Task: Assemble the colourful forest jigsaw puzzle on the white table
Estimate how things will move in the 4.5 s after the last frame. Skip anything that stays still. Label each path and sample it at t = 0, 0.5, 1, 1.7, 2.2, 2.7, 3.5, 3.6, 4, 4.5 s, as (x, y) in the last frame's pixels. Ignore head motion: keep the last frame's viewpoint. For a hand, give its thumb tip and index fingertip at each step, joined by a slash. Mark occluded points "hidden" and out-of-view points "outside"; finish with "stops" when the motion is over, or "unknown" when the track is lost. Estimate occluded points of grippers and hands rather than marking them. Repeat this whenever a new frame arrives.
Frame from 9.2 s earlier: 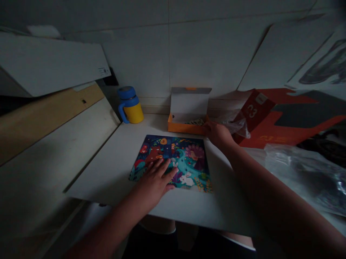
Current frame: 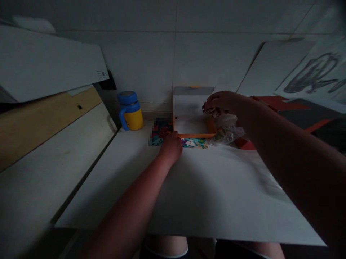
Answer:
stack of jigsaw pieces: (215, 111) (227, 145) (211, 152) (210, 156) (209, 155) (209, 155) (211, 158) stops
left hand: (181, 144)/(180, 144) (180, 144)/(181, 140) (211, 163)/(205, 142) (211, 172)/(208, 148) (210, 169)/(208, 148) (211, 172)/(207, 143) (221, 172)/(215, 150) (221, 171)/(215, 149) (222, 173)/(217, 148) (220, 169)/(213, 149)
right hand: (204, 108)/(207, 107) (225, 142)/(228, 141) (208, 164)/(209, 144) (212, 181)/(208, 142) (211, 178)/(209, 140) (206, 171)/(205, 140) (216, 148)/(215, 156) (221, 145)/(216, 155) (219, 162)/(219, 156) (219, 152)/(218, 153)

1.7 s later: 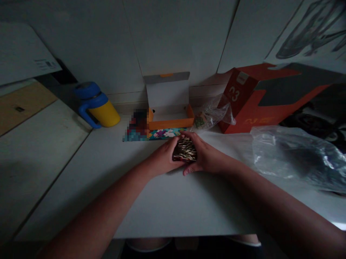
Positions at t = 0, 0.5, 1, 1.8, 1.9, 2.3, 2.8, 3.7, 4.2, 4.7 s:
red jigsaw piece with orange edge: hidden hidden hidden hidden hidden (185, 146) (184, 145) (155, 131) (153, 163) (150, 175)
red jigsaw piece with blue patch: hidden hidden hidden hidden hidden hidden hidden (189, 146) (188, 147) (170, 177)
left hand: (187, 164)/(184, 139) (186, 162)/(183, 139) (188, 164)/(182, 133) (194, 164)/(189, 140) (194, 164)/(189, 140) (194, 166)/(190, 138) (192, 162)/(187, 140) (152, 133)/(147, 131) (153, 161)/(148, 159) (149, 184)/(156, 179)
right hand: (184, 176)/(180, 132) (181, 173)/(181, 130) (177, 166)/(179, 131) (187, 139)/(190, 147) (192, 135)/(191, 145) (189, 155)/(194, 147) (190, 143)/(193, 144) (192, 161)/(188, 139) (191, 157)/(191, 146) (177, 195)/(173, 180)

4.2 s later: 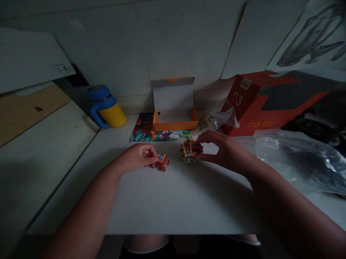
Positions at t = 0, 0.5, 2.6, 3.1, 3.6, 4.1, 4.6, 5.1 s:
red jigsaw piece with orange edge: (160, 163) (156, 174) (149, 186) (150, 186) (153, 179) stops
red jigsaw piece with blue patch: (194, 147) (171, 177) hidden (161, 184) (163, 179) (161, 175) stops
green jigsaw piece with white duck: hidden (191, 148) (191, 148) (191, 148) (191, 148) (191, 146) (185, 154) (156, 193)
left hand: (160, 161)/(154, 158) (157, 182)/(163, 178) (151, 183)/(148, 180) (153, 183)/(149, 180) (158, 178)/(153, 174) (160, 174)/(152, 171) (167, 161)/(161, 160) (156, 173)/(155, 171)
right hand: (198, 157)/(197, 146) (186, 192)/(181, 178) unknown

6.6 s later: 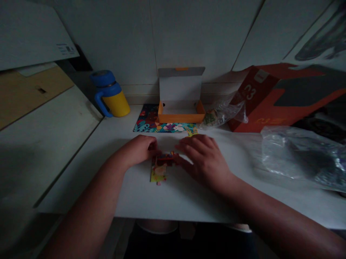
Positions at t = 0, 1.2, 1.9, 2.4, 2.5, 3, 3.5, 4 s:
green and brown jigsaw piece: hidden (197, 139) (168, 162) (170, 165) (171, 166) (173, 174) stops
left hand: (160, 152)/(155, 152) (162, 147)/(160, 143) (170, 158)/(166, 154) (172, 163)/(170, 157) (173, 163)/(169, 156) (166, 165)/(162, 160) (165, 166)/(163, 161) (168, 158)/(163, 157)
right hand: (178, 159)/(177, 150) (195, 146)/(202, 137) (184, 167)/(185, 158) (181, 175)/(175, 163) (182, 176)/(174, 164) (181, 180)/(171, 174) (178, 182)/(173, 176) (196, 152)/(199, 137)

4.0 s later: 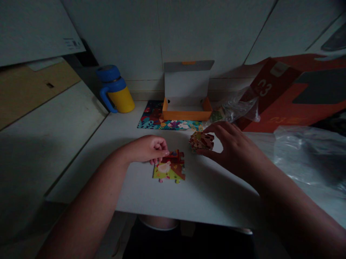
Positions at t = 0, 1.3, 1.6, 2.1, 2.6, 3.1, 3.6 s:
jigsaw piece with cow spots: (203, 138) (194, 145) (188, 149) (188, 149) (208, 126) (225, 127) (191, 143)
left hand: (170, 156)/(165, 155) (179, 152)/(178, 156) (181, 148)/(177, 157) (180, 147)/(180, 154) (174, 137)/(169, 144) (174, 140)/(170, 144) (186, 147)/(184, 140)
right hand: (200, 150)/(204, 135) (201, 154)/(205, 140) (195, 162)/(198, 145) (197, 163)/(203, 143) (212, 132)/(224, 122) (223, 127)/(234, 115) (200, 150)/(200, 134)

